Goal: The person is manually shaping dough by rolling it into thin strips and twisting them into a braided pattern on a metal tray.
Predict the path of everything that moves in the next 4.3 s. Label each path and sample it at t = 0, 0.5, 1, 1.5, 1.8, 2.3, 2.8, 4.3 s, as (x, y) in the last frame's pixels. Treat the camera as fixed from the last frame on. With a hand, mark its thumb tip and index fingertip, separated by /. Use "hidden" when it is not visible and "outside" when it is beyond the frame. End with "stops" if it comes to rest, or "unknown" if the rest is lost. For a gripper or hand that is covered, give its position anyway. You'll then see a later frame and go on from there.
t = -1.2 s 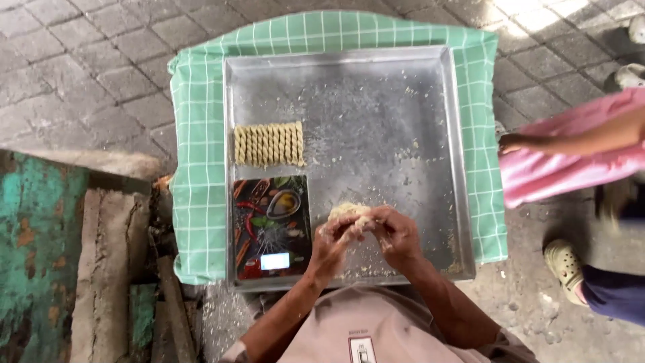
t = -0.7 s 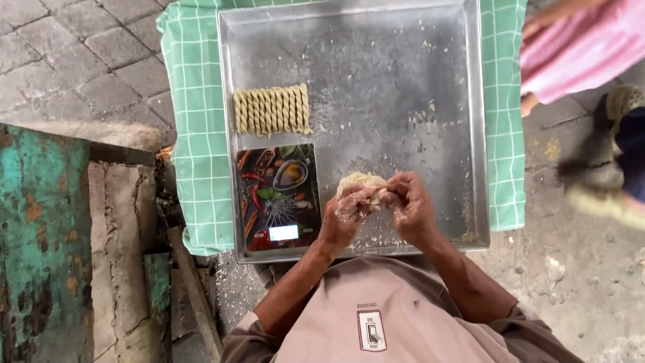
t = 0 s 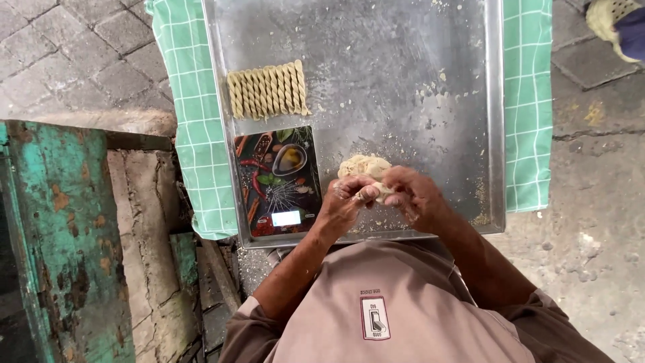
small piece of dough: (381, 190) (386, 175) (381, 185) (373, 182) (381, 179) (382, 178) (395, 190) (393, 180)
left hand: (379, 187)/(379, 192) (383, 179)/(383, 188) (380, 183)/(383, 188) (375, 181)/(376, 171) (376, 180)/(380, 180) (382, 182)/(379, 177) (389, 188)/(392, 195) (386, 183)/(384, 177)
right hand: (390, 196)/(388, 173) (398, 170)/(394, 166) (393, 184)/(395, 167) (378, 187)/(379, 172) (389, 182)/(388, 163) (384, 190)/(382, 174) (396, 194)/(403, 171) (401, 179)/(395, 171)

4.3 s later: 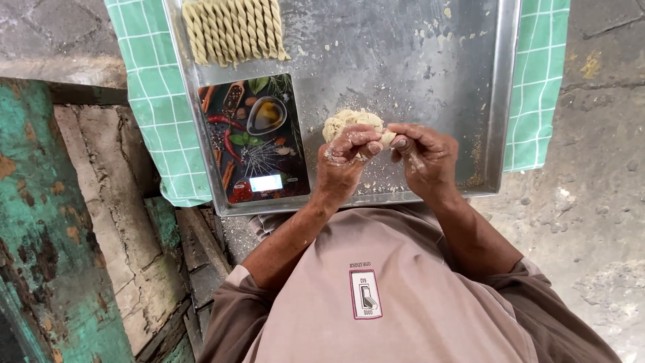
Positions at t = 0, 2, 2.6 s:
left hand: (379, 143)/(376, 136) (322, 164)/(353, 93) (269, 126)/(301, 63)
right hand: (395, 138)/(390, 129) (341, 184)/(367, 95) (330, 187)/(318, 147)

